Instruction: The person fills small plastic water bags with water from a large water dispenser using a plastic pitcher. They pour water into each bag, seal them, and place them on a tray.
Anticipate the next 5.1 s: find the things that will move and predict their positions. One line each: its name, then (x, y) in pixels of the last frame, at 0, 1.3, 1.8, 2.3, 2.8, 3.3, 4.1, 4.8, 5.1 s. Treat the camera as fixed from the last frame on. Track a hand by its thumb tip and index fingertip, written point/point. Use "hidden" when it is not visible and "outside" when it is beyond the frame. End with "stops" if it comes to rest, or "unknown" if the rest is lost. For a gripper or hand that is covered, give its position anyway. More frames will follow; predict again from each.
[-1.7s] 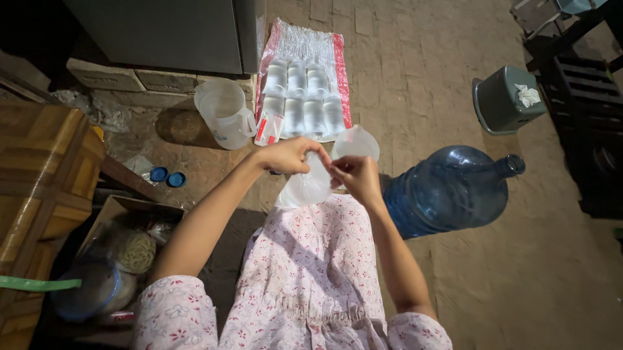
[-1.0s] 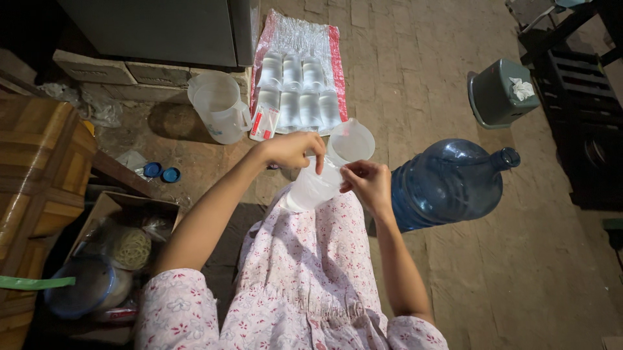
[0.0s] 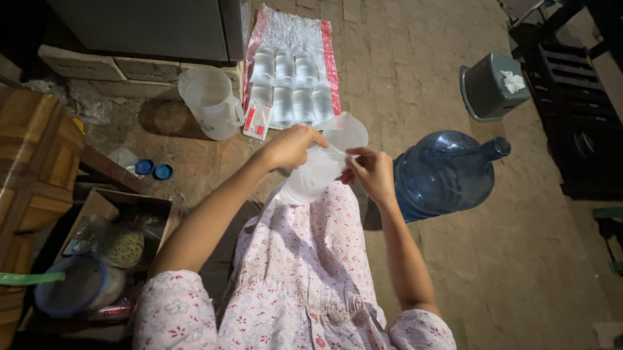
clear plastic bag of water: (311, 177) (297, 175) (300, 180) (305, 182) (310, 184) (309, 186) (311, 183) (304, 183) (304, 183)
left hand: (297, 150)/(326, 143) (285, 151)/(304, 145) (317, 165)/(318, 150) (324, 150)/(321, 148) (329, 158)/(325, 156) (328, 158)/(324, 157) (326, 156)/(322, 156) (326, 162)/(324, 154) (327, 166)/(326, 151)
right hand: (348, 157)/(346, 155) (323, 159)/(324, 159) (324, 161)/(327, 158) (331, 160)/(334, 155) (339, 159)/(341, 159) (334, 162)/(334, 158) (336, 163)/(336, 155) (329, 162)/(329, 162) (331, 163)/(331, 162)

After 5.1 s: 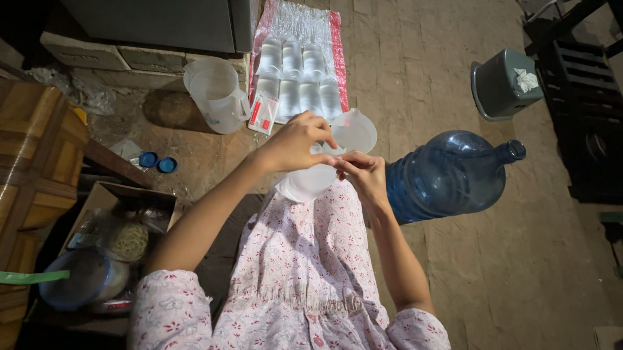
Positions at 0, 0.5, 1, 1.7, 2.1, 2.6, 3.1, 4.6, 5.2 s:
left hand: (332, 164)/(331, 149) (328, 161)/(326, 156) (327, 163)/(322, 147) (328, 158)/(332, 149) (326, 159)/(324, 154) (331, 154)/(329, 151) (337, 151)/(331, 144) (326, 152)/(321, 145) (327, 150)/(328, 150)

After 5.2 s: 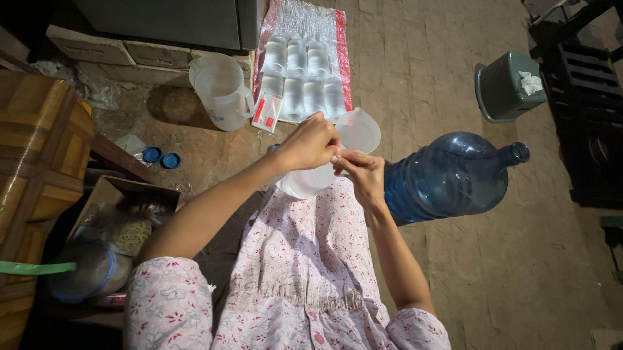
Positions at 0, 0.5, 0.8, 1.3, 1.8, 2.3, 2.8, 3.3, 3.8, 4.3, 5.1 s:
clear plastic bag of water: (308, 179) (311, 176) (310, 177) (309, 179) (310, 177) (309, 179) (310, 177) (319, 177) (322, 177) (327, 172) (336, 181)
left hand: (333, 150)/(334, 150) (337, 146)/(334, 140) (328, 145)/(330, 144) (336, 151)/(336, 150) (330, 150)/(325, 145) (334, 149)/(335, 148) (338, 154)/(347, 138) (327, 150)/(344, 144) (329, 153)/(340, 160) (328, 156)/(329, 161) (353, 149)/(349, 160)
right hand: (335, 161)/(335, 156) (337, 158)/(336, 155) (336, 157)/(336, 156) (336, 159)/(333, 155) (335, 158)/(334, 156) (335, 159)/(333, 155) (338, 155)/(334, 154) (336, 155)/(337, 154) (335, 152)/(338, 153) (341, 156)/(338, 145) (362, 134)/(349, 134)

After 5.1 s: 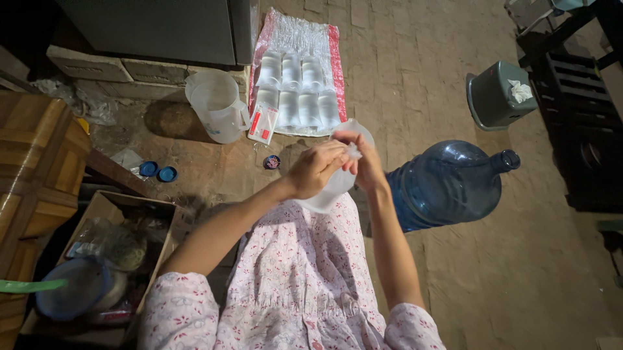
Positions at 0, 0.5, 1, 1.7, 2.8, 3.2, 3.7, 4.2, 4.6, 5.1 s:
clear plastic bag of water: (329, 189) (331, 188) (332, 192) (322, 181) (303, 175) (282, 157) (267, 133) (265, 124) stops
left hand: (343, 157)/(340, 167) (340, 135)/(338, 152) (346, 135)/(344, 154) (331, 127)/(334, 141) (310, 139)/(317, 145) (276, 124)/(279, 135) (259, 116)/(264, 120) (259, 119)/(261, 122) (259, 125)/(262, 125) (260, 126)/(262, 125)
right hand: (354, 142)/(341, 142) (344, 169)/(326, 149) (367, 163)/(337, 142) (350, 157)/(339, 150) (321, 162)/(320, 156) (306, 183)/(307, 180) (287, 183)/(292, 185) (279, 161)/(275, 159) (271, 158)/(272, 157) (270, 162)/(274, 160)

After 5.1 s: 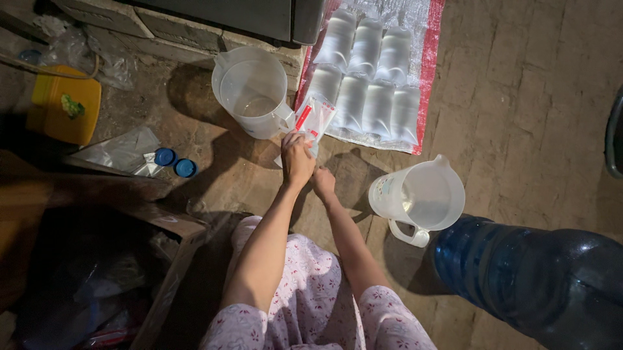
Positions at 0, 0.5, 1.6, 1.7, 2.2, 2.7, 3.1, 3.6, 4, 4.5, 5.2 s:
clear plastic bag of water: (311, 148) (313, 149) (361, 260) (353, 277) (352, 286) (342, 282) (352, 284) (344, 282) (335, 268) (384, 279) outside
thin rubber band: hidden hidden hidden hidden (375, 257) (377, 259) (362, 261) (365, 253) (363, 265) (387, 296) (493, 329)
left hand: (305, 145)/(308, 145) (308, 144)/(311, 143) (360, 251)/(364, 258) (358, 263)/(364, 267) (364, 266)/(364, 272) (355, 251)/(355, 263) (353, 288)/(360, 281) (357, 270)/(368, 266) (345, 245)/(350, 250) (396, 261)/(399, 268) outside
right hand: (308, 174)/(313, 172) (325, 162)/(323, 163) (386, 242)/(384, 237) (379, 250)/(377, 245) (378, 260)/(378, 255) (397, 263)/(394, 260) (367, 256)/(365, 253) (370, 254)/(366, 249) (375, 279)/(374, 282) (381, 318)/(377, 310) (507, 297)/(503, 292)

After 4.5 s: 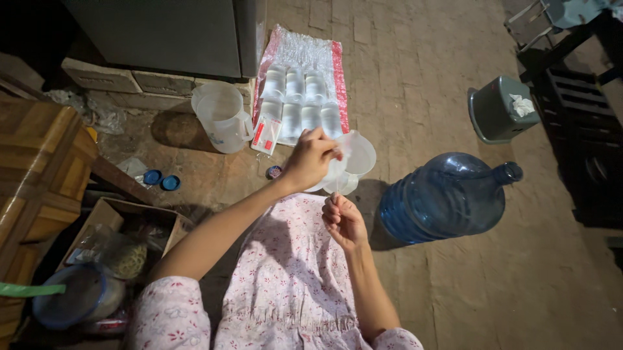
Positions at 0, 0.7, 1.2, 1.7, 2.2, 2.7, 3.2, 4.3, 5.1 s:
clear plastic bag of water: (331, 167) (348, 193) (352, 163) (365, 191) (342, 148) (385, 205) (322, 146) (324, 144) (398, 204)
thin rubber band: (338, 183) (388, 155) (356, 174) (354, 165) (351, 156) (346, 147) (340, 139) (343, 137) hidden
left hand: (334, 152)/(337, 156) (367, 166)/(379, 170) (358, 138)/(366, 142) (377, 152)/(386, 155) (350, 125)/(355, 123) (388, 158)/(406, 158) (330, 123)/(333, 123) (329, 126)/(333, 128) (391, 161)/(403, 166)
right hand: (340, 204)/(336, 202) (397, 149)/(397, 151) (359, 187)/(356, 193) (383, 130)/(385, 134) (354, 170)/(352, 175) (375, 142)/(369, 148) (346, 149)/(346, 154) (355, 142)/(357, 144) (361, 146)/(360, 150)

